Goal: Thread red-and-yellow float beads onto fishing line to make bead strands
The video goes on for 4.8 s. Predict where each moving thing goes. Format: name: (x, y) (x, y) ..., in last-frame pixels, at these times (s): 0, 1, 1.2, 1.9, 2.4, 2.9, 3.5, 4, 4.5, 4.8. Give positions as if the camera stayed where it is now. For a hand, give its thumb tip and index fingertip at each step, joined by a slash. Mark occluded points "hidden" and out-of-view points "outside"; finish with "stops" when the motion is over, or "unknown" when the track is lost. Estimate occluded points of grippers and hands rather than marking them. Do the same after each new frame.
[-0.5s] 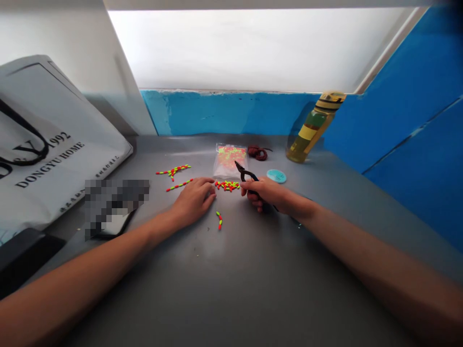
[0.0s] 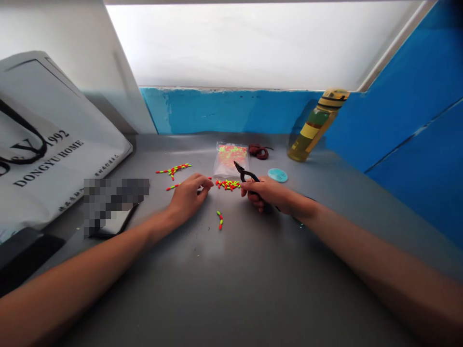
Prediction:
black pliers: (243, 173) (235, 192) stops
left hand: (209, 187)/(213, 188) (213, 175)/(211, 174) (213, 176)/(212, 174) (218, 179)/(216, 174) (219, 180)/(217, 176) (218, 179)/(217, 176) (218, 179)/(217, 175) (219, 179)/(216, 174) (219, 179)/(217, 176) (218, 178)/(218, 179)
right hand: (239, 187)/(244, 194) (235, 200)/(237, 208) stops

